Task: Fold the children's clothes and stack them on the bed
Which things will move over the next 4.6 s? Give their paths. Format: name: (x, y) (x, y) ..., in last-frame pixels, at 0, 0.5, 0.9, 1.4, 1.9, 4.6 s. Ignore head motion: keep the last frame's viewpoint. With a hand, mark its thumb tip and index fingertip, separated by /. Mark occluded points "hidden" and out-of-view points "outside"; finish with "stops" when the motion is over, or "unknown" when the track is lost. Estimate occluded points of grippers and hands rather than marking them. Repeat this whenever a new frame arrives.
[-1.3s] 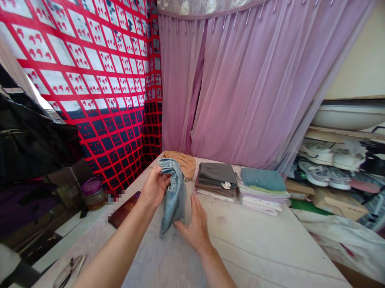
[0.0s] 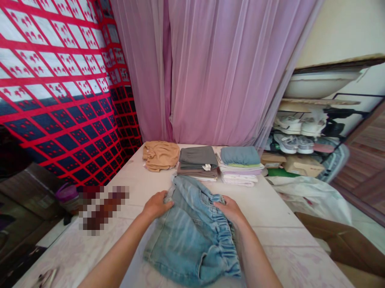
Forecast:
left hand: (170, 202)/(167, 193) (175, 198)/(172, 198) (182, 189)/(177, 189) (173, 197)/(176, 191) (172, 162)/(174, 168) (221, 157)/(226, 165)
right hand: (215, 200)/(215, 197) (224, 199)/(227, 194) (225, 204)/(222, 200) (228, 204)/(224, 196) (222, 177)/(218, 179) (256, 170)/(253, 171)

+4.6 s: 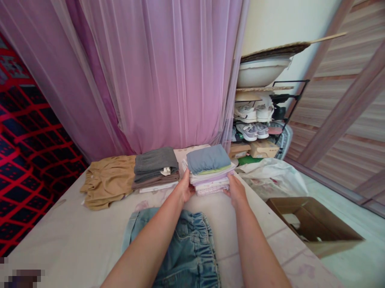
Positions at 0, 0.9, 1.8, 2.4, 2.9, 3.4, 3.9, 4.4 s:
light blue denim shorts: (177, 248) (177, 248) (171, 255) (172, 241) (177, 229) (181, 221) (184, 224) (190, 239)
stack of folded pastel clothes with blue top: (209, 168) (202, 156) (202, 161) stops
left hand: (189, 166)/(197, 173) (187, 155)/(193, 158) (142, 227)/(136, 222) (126, 220)/(124, 215) outside/(111, 271) outside outside outside
right hand: (229, 172)/(227, 172) (215, 168)/(215, 166) (196, 226)/(199, 228) (194, 211)/(198, 203) (213, 267)/(218, 232) outside outside outside

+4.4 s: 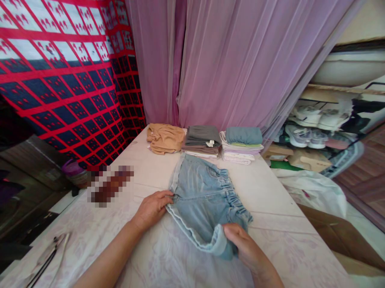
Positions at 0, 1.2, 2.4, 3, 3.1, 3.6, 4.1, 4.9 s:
light blue denim shorts: (206, 200) (202, 196) (195, 198) (195, 198) (194, 197) (188, 196) (194, 197) (200, 198)
left hand: (167, 206)/(175, 205) (172, 210)/(170, 206) (172, 185)/(173, 185) (171, 184)/(170, 179) (169, 184)/(168, 179) (162, 183)/(157, 190) (163, 180)/(157, 187) (164, 178)/(159, 186)
right hand: (223, 228)/(227, 246) (199, 203)/(206, 217) (182, 161)/(183, 158) (186, 157)/(187, 156) (185, 157)/(186, 156) (180, 151)/(182, 152) (201, 163)/(202, 164) (209, 172)/(210, 169)

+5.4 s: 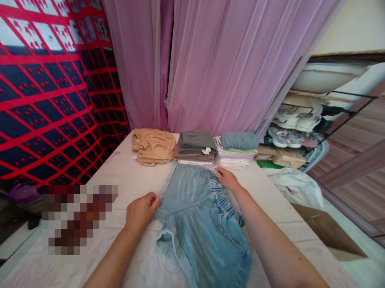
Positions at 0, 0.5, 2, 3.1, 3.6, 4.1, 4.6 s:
light blue denim shorts: (202, 216) (201, 217) (205, 208) (203, 210) (205, 212) (203, 209) (202, 208)
left hand: (160, 197)/(155, 204) (164, 190)/(160, 192) (187, 220)/(191, 225) outside/(207, 235) (196, 252)/(202, 250) (191, 252)/(187, 261) (186, 230)/(181, 224)
right hand: (214, 173)/(213, 171) (221, 172)/(222, 171) (244, 216)/(235, 203) (242, 211)/(233, 210) (238, 214)/(228, 208) (234, 227)/(237, 238) (225, 213)/(225, 217)

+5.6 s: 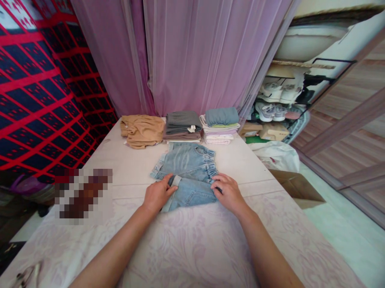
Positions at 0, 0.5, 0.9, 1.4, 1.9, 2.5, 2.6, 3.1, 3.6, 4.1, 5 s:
left hand: (175, 187)/(172, 175) (176, 195)/(175, 176) (173, 201)/(175, 189) (170, 205)/(173, 188) (169, 199)/(170, 190) (166, 200)/(172, 196) (167, 199)/(171, 198) (151, 167)/(153, 167) (171, 148)/(167, 150) (171, 140)/(169, 138) (172, 151)/(170, 152)
right hand: (216, 188)/(211, 189) (187, 183)/(188, 177) (194, 182)/(195, 178) (196, 178)/(197, 178) (200, 179)/(201, 181) (183, 196)/(181, 181) (183, 196)/(182, 180) (200, 160)/(196, 161) (195, 152)/(198, 146) (203, 150)/(200, 148) (203, 150)/(196, 149)

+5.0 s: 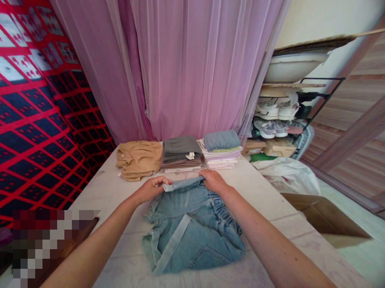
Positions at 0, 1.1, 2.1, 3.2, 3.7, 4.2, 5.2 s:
light blue denim shorts: (191, 226) (191, 224) (193, 219) (193, 220) (195, 217) (196, 217) (198, 215)
left hand: (170, 187)/(168, 187) (163, 208)/(172, 206) (167, 226)/(177, 210) (154, 196)/(166, 195) (156, 196)/(168, 197) (159, 196)/(167, 194) (188, 190)/(184, 181)
right hand: (206, 180)/(198, 178) (184, 208)/(178, 209) (177, 227)/(176, 209) (156, 247)/(153, 224) (162, 237)/(153, 227) (176, 240)/(163, 222) (202, 230)/(209, 209)

